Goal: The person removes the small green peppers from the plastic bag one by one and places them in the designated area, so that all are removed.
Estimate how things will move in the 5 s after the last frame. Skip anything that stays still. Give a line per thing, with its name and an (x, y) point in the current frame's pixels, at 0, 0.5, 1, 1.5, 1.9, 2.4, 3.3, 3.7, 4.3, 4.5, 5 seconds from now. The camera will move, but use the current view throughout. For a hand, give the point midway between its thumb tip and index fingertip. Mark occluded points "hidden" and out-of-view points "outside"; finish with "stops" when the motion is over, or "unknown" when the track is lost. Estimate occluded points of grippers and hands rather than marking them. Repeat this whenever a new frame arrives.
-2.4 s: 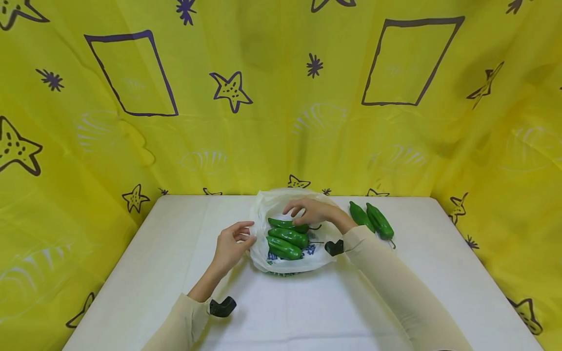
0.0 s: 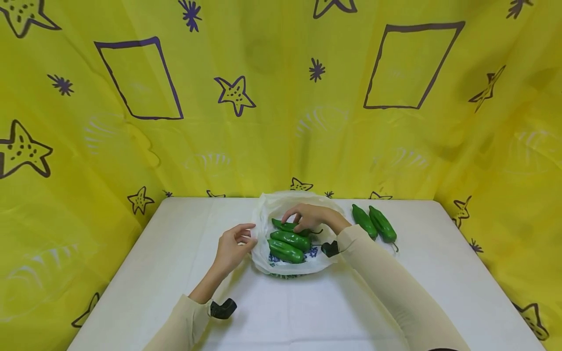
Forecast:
slim green pepper: (291, 227) (291, 224) (292, 224) (293, 219) (294, 215) (295, 213) (311, 212) (325, 212) (353, 211) (364, 211) (387, 210)
right hand: (293, 229) (293, 226) (293, 226) (295, 221) (295, 216) (297, 213) (314, 212) (328, 212) (357, 212) (368, 212) (392, 211)

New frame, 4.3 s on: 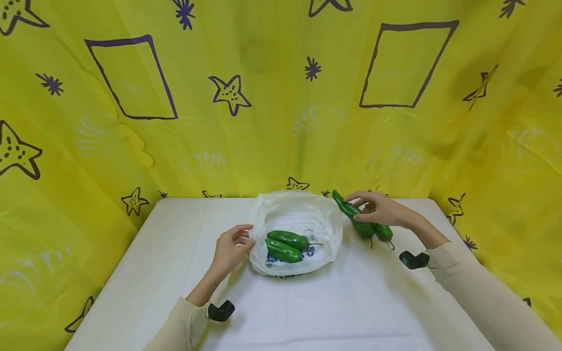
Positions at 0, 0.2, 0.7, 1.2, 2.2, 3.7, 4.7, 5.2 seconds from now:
slim green pepper: (350, 210) (360, 210) (383, 209) (395, 213) (399, 223) stops
right hand: (354, 211) (365, 211) (388, 209) (399, 212) (401, 220) (396, 222) (402, 221) (400, 216)

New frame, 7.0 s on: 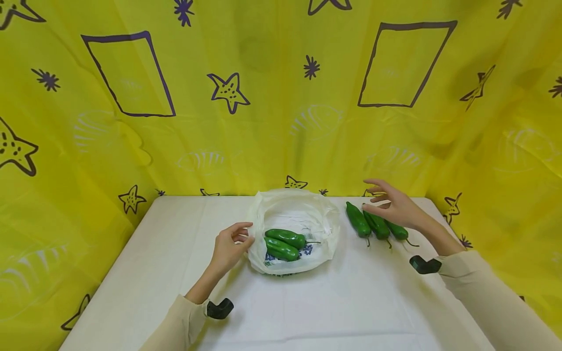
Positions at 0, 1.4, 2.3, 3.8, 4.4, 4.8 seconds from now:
right hand: (368, 195) (325, 201) (297, 211) (286, 236) stops

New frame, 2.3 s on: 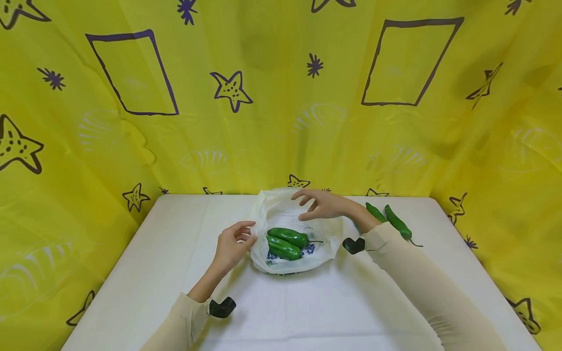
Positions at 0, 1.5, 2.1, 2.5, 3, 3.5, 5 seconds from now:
plump green pepper: (288, 236) (288, 236) (288, 236) (288, 236) (288, 236) (288, 230) (291, 209)
right hand: (300, 210) (289, 235) (288, 237) (289, 237) (289, 237) (289, 229) (294, 207)

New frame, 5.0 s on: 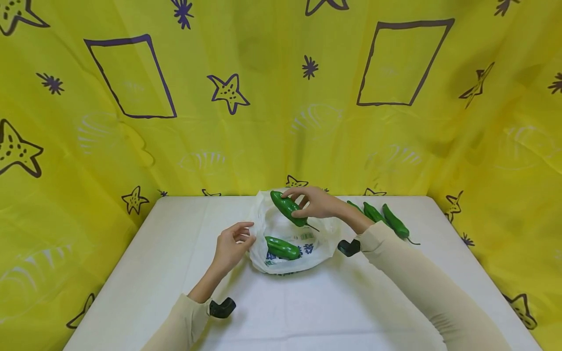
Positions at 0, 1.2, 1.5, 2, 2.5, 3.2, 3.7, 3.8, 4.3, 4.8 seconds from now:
plump green pepper: (289, 209) (312, 203) (326, 206) (349, 213) (360, 219) (374, 233) (378, 244) (379, 249) (380, 261) (379, 266)
right hand: (291, 207) (317, 202) (332, 206) (352, 212) (365, 217) (379, 229) (385, 243) (386, 246) (386, 257) (384, 263)

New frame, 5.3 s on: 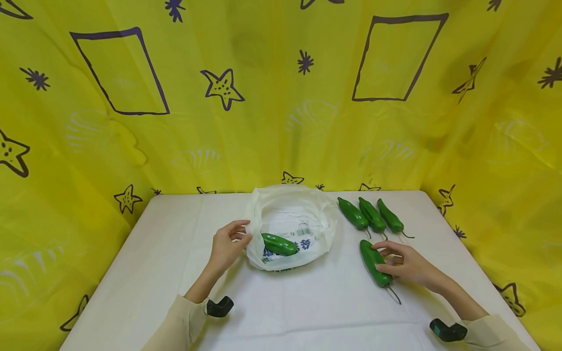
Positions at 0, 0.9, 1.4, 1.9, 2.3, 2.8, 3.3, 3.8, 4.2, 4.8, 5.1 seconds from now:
right hand: (379, 258) (379, 258) (381, 256) (383, 251) (382, 244) (381, 229) (378, 224) (366, 217) (354, 215) (335, 213) (322, 211)

